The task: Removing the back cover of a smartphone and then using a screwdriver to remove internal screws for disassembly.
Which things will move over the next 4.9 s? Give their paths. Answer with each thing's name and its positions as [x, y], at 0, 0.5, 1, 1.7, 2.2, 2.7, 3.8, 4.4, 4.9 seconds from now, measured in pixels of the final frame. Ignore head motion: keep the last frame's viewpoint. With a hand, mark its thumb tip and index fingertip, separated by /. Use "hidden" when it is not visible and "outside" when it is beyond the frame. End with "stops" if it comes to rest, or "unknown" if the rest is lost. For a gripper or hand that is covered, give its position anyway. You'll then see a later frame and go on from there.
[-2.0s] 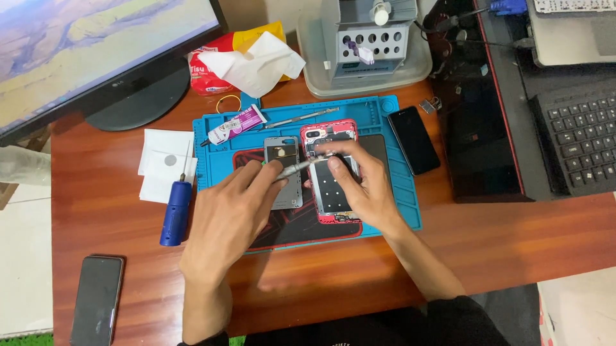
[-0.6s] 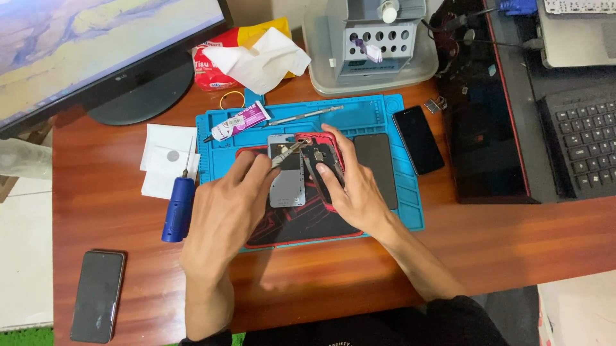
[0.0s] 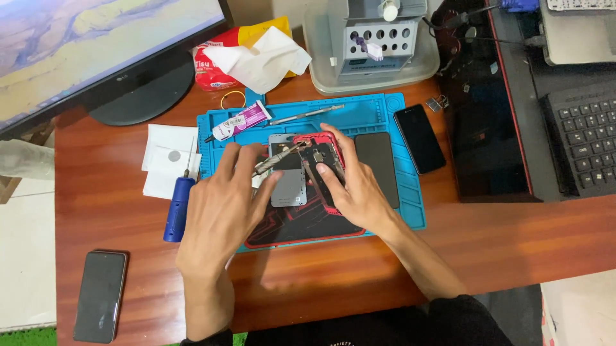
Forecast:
red opened smartphone: [326, 172] [326, 173] [325, 173] [328, 171] [340, 174] [347, 168] [333, 170] stops
silver precision screwdriver: [274, 161] [272, 161] [273, 160] [279, 156] [290, 164] [296, 168] [280, 160] [277, 160] [273, 162]
left hand: [278, 173]/[262, 158] [271, 173]/[258, 138] [266, 168]/[258, 131] [269, 167]/[255, 174] [275, 171]/[269, 165] [286, 176]/[277, 170] [270, 168]/[265, 169] [278, 161]/[255, 177] [272, 172]/[261, 156]
right hand: [321, 166]/[324, 126] [320, 167]/[321, 127] [320, 166]/[323, 126] [323, 164]/[326, 123] [339, 160]/[343, 118] [340, 157]/[339, 154] [328, 169]/[327, 136] [323, 169]/[320, 137] [325, 169]/[320, 137]

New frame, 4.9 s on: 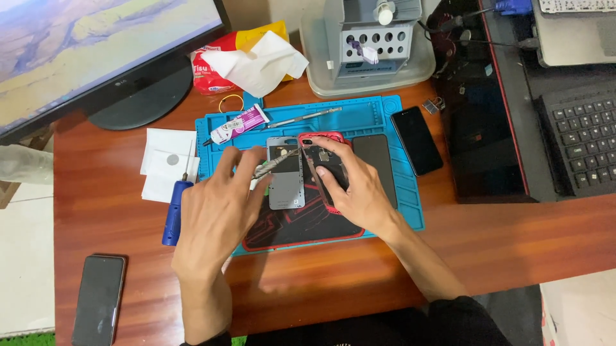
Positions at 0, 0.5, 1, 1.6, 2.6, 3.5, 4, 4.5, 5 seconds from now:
silver precision screwdriver: [270, 165] [268, 166] [274, 162] [280, 158] [296, 171] [277, 158] stops
left hand: [269, 175]/[258, 160] [272, 175]/[256, 144] [267, 171]/[260, 152] [270, 169]/[260, 171] [282, 181]/[283, 167] [270, 171]/[266, 159] [270, 171]/[265, 164] [269, 169]/[261, 165] [267, 171]/[259, 174]
right hand: [322, 172]/[316, 140] [323, 172]/[319, 140] [325, 171]/[321, 138] [331, 163]/[334, 130] [342, 157]/[328, 153] [336, 163]/[350, 116] [334, 164]/[349, 117] [328, 170]/[336, 126] [324, 173]/[322, 133]

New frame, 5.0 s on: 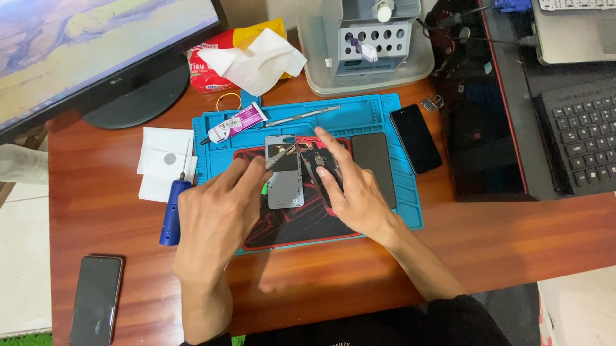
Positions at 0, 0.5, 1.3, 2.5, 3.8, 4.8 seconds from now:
red opened smartphone: [322, 174] [324, 177] [324, 177] [329, 176] [339, 177] [329, 170]
silver precision screwdriver: [272, 161] [265, 164] [262, 165] [271, 159] [293, 177] [293, 168]
left hand: [265, 170]/[257, 174] [271, 173]/[256, 160] [261, 179]/[252, 144] [263, 168]/[251, 173] [282, 185]/[281, 174] [288, 179]/[276, 182]
right hand: [322, 173]/[321, 132] [322, 172]/[328, 126] [323, 171]/[327, 126] [326, 168]/[336, 121] [333, 167]/[332, 153] [326, 171]/[339, 125]

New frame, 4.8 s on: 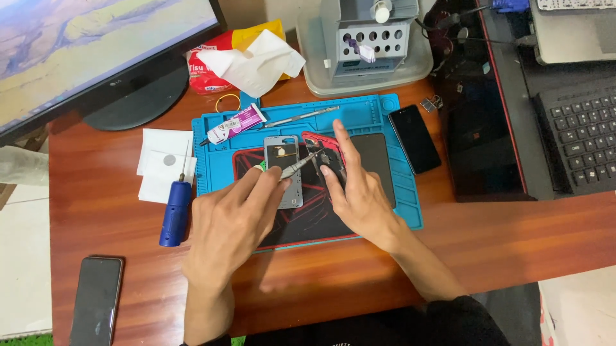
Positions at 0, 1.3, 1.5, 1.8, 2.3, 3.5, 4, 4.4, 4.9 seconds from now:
red opened smartphone: [327, 171] [321, 179] [321, 179] [322, 178] [321, 177] [339, 177] [338, 177] [330, 179] [330, 177]
silver precision screwdriver: [292, 169] [276, 171] [277, 172] [280, 169] [278, 169] [287, 169] [291, 171] [304, 178] [308, 178]
left hand: [286, 180]/[274, 183] [279, 184]/[268, 153] [279, 185]/[271, 151] [273, 177]/[272, 151] [272, 176]/[269, 152] [276, 177]/[270, 169] [279, 179]/[278, 170] [294, 187]/[292, 179] [296, 187]/[294, 182]
right hand: [324, 172]/[338, 126] [315, 174]/[322, 125] [316, 174]/[323, 125] [317, 173]/[323, 124] [316, 173]/[323, 124] [339, 160]/[338, 156] [332, 164]/[331, 145] [326, 168]/[341, 114] [327, 170]/[340, 117]

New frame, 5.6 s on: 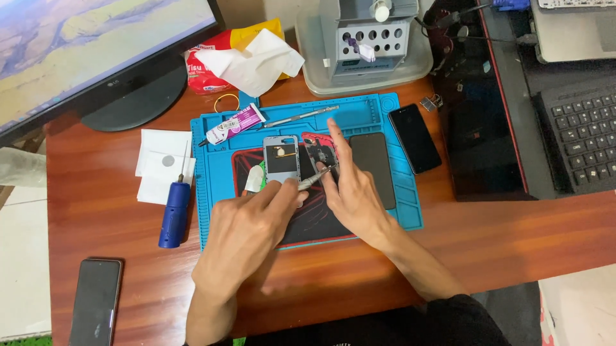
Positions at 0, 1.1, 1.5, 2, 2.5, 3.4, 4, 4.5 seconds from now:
red opened smartphone: [324, 169] [323, 172] [322, 174] [317, 176] [320, 175] [321, 174] [325, 181] [329, 193]
left hand: [302, 196]/[286, 200] [301, 190]/[282, 194] [298, 192]/[285, 191] [295, 188]/[279, 192] [288, 192]/[290, 182] [302, 192]/[286, 180] [292, 185]/[276, 191] [294, 182]/[290, 179]
right hand: [324, 174]/[331, 124] [321, 170]/[327, 123] [319, 175]/[323, 125] [315, 176]/[317, 128] [319, 176]/[322, 125] [320, 172]/[323, 124] [313, 173]/[319, 127] [315, 183]/[318, 137]

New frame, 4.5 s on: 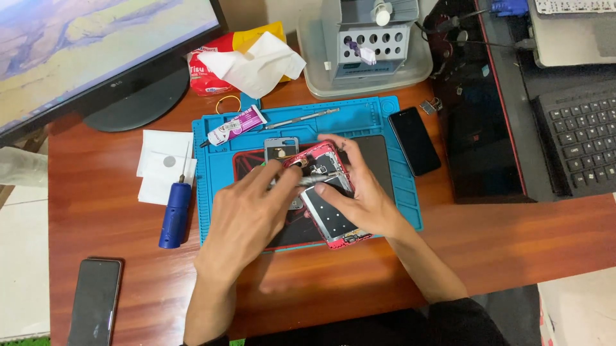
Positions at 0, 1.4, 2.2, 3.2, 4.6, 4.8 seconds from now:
red opened smartphone: [329, 194] [321, 183] [324, 176] [320, 178] [324, 180] [325, 187]
silver precision screwdriver: [308, 181] [286, 166] [288, 166] [274, 170] [279, 166] [276, 163]
left hand: [295, 183]/[291, 180] [278, 175]/[270, 178] [288, 172]/[274, 178] [281, 182]/[268, 156] [275, 175]/[262, 177] [267, 175]/[262, 166]
right hand: [316, 184]/[319, 138] [313, 182]/[304, 138] [319, 174]/[313, 131] [315, 179]/[307, 140] [316, 178]/[313, 141] [316, 182]/[313, 135]

